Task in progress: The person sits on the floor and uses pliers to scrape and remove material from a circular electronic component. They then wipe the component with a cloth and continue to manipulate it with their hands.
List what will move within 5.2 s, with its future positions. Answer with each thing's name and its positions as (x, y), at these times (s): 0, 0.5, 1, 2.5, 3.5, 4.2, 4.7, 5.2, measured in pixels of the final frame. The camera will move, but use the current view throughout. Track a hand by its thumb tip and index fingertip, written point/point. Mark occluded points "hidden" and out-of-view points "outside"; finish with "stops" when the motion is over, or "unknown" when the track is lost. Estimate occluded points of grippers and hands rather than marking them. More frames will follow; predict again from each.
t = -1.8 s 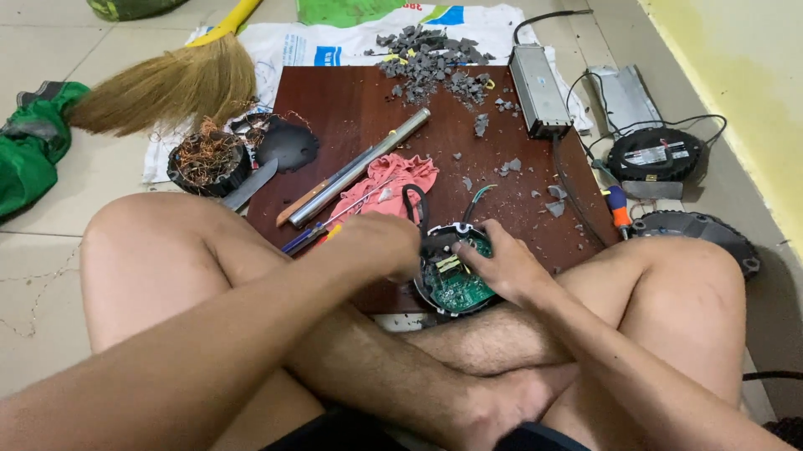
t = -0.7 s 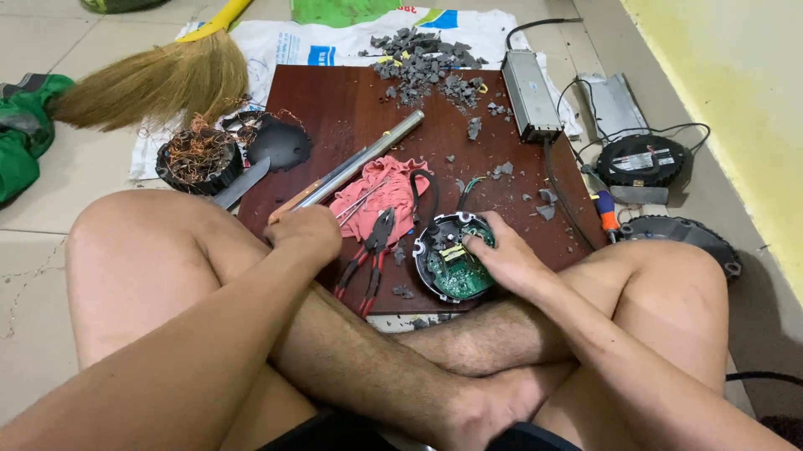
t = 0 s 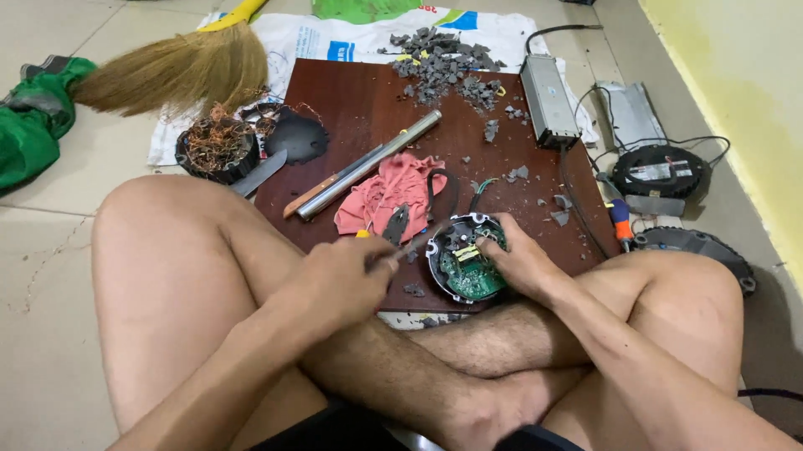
blue-handled screwdriver: (397, 256) (420, 264) (433, 271) (466, 278) (474, 274) (473, 257) (466, 261) (459, 263)
round black housing: (470, 257) (469, 262) (470, 262) (472, 242) (468, 237) (486, 239) (488, 241) (495, 238)
green circuit board: (472, 266) (470, 272) (476, 272) (467, 246) (467, 241) (484, 243) (487, 242) (494, 242)
left hand: (385, 266)/(394, 256) (410, 273)/(426, 265) (436, 300)/(431, 286) (473, 287)/(470, 269) (470, 283)/(473, 312) (468, 266)/(447, 284) (462, 272)/(439, 286) (449, 255)/(437, 277)
right hand: (474, 244)/(478, 221) (468, 248)/(472, 224) (486, 246)/(482, 224) (504, 231)/(514, 241) (513, 200)/(505, 213) (520, 196)/(516, 218) (540, 197)/(528, 227) (547, 194)/(541, 222)

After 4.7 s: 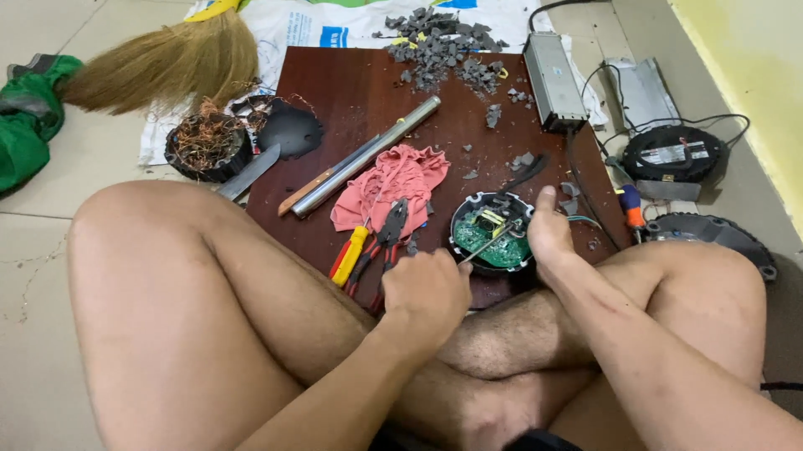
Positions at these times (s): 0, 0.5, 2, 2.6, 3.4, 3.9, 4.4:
blue-handled screwdriver: (467, 261) (461, 262) (448, 248) (446, 247) (360, 199) (352, 196) hidden
round black housing: (492, 236) (499, 232) (475, 216) (475, 228) (482, 219) (489, 213) (499, 216)
green circuit board: (491, 237) (498, 236) (472, 224) (470, 242) (473, 212) (479, 202) (493, 199)
left hand: (464, 271)/(441, 285) (450, 253)/(438, 275) (446, 253)/(426, 281) (433, 261)/(417, 278) (360, 222)/(349, 217) (342, 219)/(335, 208) (324, 207)/(318, 201)
right hand: (545, 189)/(534, 220) (553, 185)/(547, 214) (511, 186)/(510, 199) (510, 201)/(510, 208) (508, 200)/(525, 220) (540, 175)/(600, 184) (502, 206)/(523, 179)

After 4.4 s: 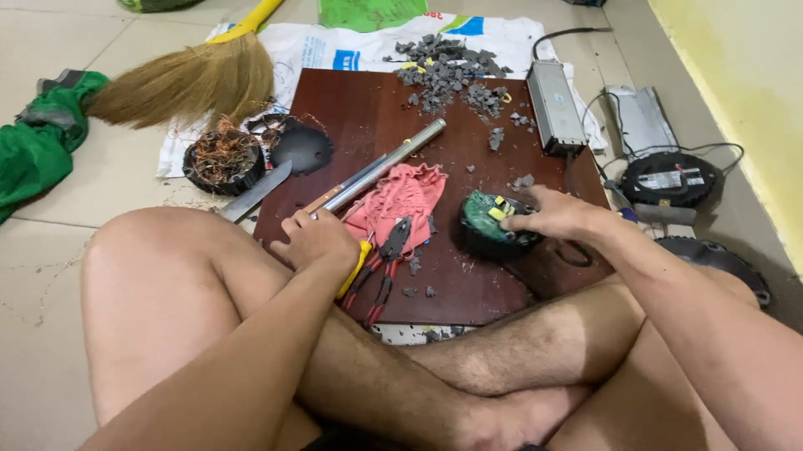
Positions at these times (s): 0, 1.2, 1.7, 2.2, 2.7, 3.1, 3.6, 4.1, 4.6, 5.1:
red and black pliers: (386, 259) (419, 258) (411, 233) (421, 231) (431, 235) (437, 237) (403, 254) (506, 234) (514, 239) (482, 232)
round black housing: (498, 232) (481, 240) (480, 243) (479, 250) (479, 254) (482, 249) (482, 246) (491, 243) (494, 243) (488, 243)
green circuit board: (492, 215) (470, 233) (471, 231) (471, 238) (472, 247) (476, 245) (468, 243) (473, 224) (474, 223) (478, 246)
left hand: (325, 225)/(319, 217) (388, 270)/(389, 260) (427, 242)/(410, 228) (432, 244)/(425, 224) (435, 250)/(429, 234) (442, 250)/(432, 233) (414, 264)/(396, 254) (480, 256)/(467, 247) (474, 258)/(467, 245) (433, 229)/(434, 226)
right hand: (501, 222)/(521, 195) (492, 252)/(488, 241) (493, 249)/(490, 243) (485, 256)/(490, 253) (489, 245)/(501, 245) (494, 240)/(509, 244) (513, 234)/(530, 233) (516, 232)/(527, 234) (514, 234)/(523, 234) (516, 224)/(529, 228)

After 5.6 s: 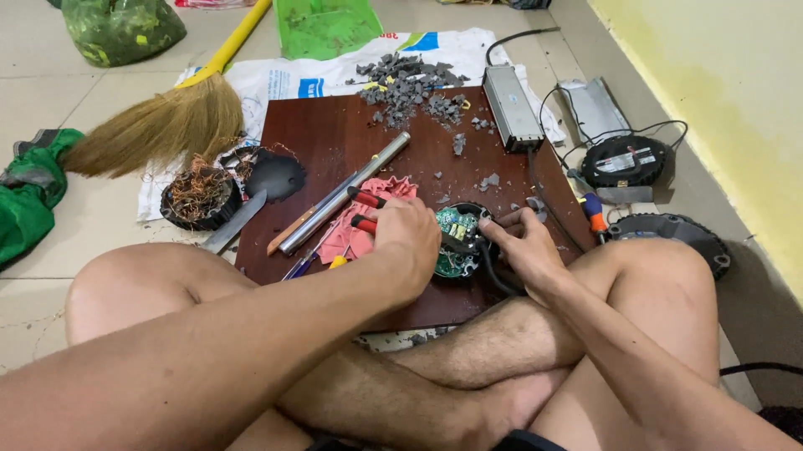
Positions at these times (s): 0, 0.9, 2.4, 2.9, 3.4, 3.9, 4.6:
red and black pliers: (399, 220) (414, 246) (456, 338) (426, 286) (388, 264) (378, 256) (378, 256)
round black housing: (463, 242) (465, 243) (454, 263) (457, 265) (454, 261) (457, 253) (462, 248)
green circuit board: (455, 241) (456, 230) (441, 263) (443, 259) (443, 262) (446, 253) (438, 237)
left hand: (421, 230)/(413, 221) (418, 263)/(406, 256) (455, 290)/(455, 301) (423, 318)/(408, 323) (362, 280)/(366, 275) (396, 255)/(389, 231) (456, 263)/(459, 261)
right hand: (480, 224)/(497, 227) (482, 224)/(500, 227) (477, 215)/(480, 234) (467, 221)/(493, 237) stops

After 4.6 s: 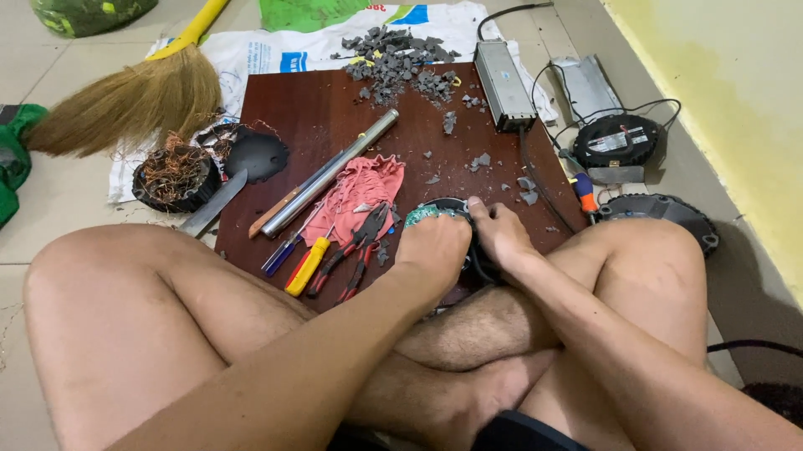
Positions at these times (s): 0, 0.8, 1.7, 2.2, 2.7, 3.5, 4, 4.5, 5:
round black housing: (453, 231) (452, 234) (464, 221) (472, 220) (464, 218) (460, 214) (489, 195) (502, 189) (495, 180)
green circuit board: (428, 219) (445, 235) (445, 214) (453, 206) (455, 205) (393, 202) (308, 169) (367, 232) (399, 251)
left hand: (446, 246)/(449, 243) (417, 255)/(416, 247) (366, 279)/(374, 272) (451, 226)/(455, 232) (425, 205)/(429, 218) (374, 191)/(369, 202) (280, 159)/(289, 168) (355, 221)/(352, 223) (385, 249)/(380, 250)
right hand: (472, 200)/(483, 216) (474, 200)/(487, 217) (481, 200)/(488, 185) (481, 218)/(477, 209) (533, 165)/(548, 173) (483, 187)/(489, 202) (520, 182)/(522, 197) (523, 191)/(557, 190) (429, 243)/(430, 224)

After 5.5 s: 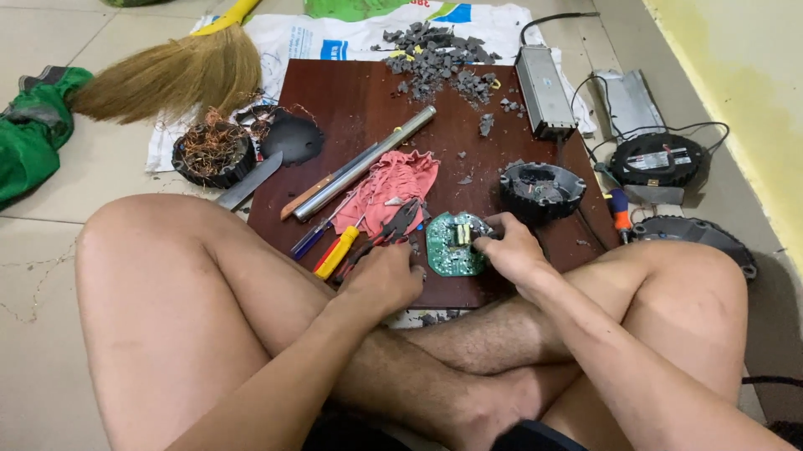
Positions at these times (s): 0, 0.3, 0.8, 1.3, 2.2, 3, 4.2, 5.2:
red and black pliers: (391, 234) (391, 234) (391, 234) (397, 235) (323, 133) (287, 189) (272, 210) (272, 210)
blue-handled screwdriver: (322, 228) (322, 228) (322, 228) (322, 228) (322, 228) (322, 228) (338, 189) (347, 197)
yellow-handled screwdriver: (343, 243) (343, 243) (343, 243) (343, 243) (343, 243) (343, 243) (355, 209) (340, 254)
green circuit board: (455, 244) (456, 252) (447, 259) (464, 236) (462, 234) (545, 226) stops
pink cloth: (389, 190) (389, 190) (389, 190) (389, 190) (389, 190) (389, 190) (406, 291) (501, 130)
shiny metal tube: (366, 162) (366, 162) (366, 162) (366, 162) (366, 162) (368, 160) (343, 160) (359, 164)
small wooden-handled knife: (329, 180) (329, 180) (329, 180) (329, 180) (329, 180) (337, 178) (308, 186) (308, 186)
left hand: (416, 273)/(408, 266) (417, 280)/(409, 272) (416, 275)/(409, 270) (396, 275)/(372, 261) (324, 135)/(313, 159) (338, 220)/(322, 190) (359, 242)/(349, 224) (357, 240)/(353, 223)
right hand: (477, 240)/(487, 225) (473, 231)/(489, 238) (483, 226)/(492, 232) (495, 246)/(487, 222) (475, 230)/(478, 207) (440, 214)/(452, 186) (420, 303)/(398, 292) (505, 152)/(522, 137)

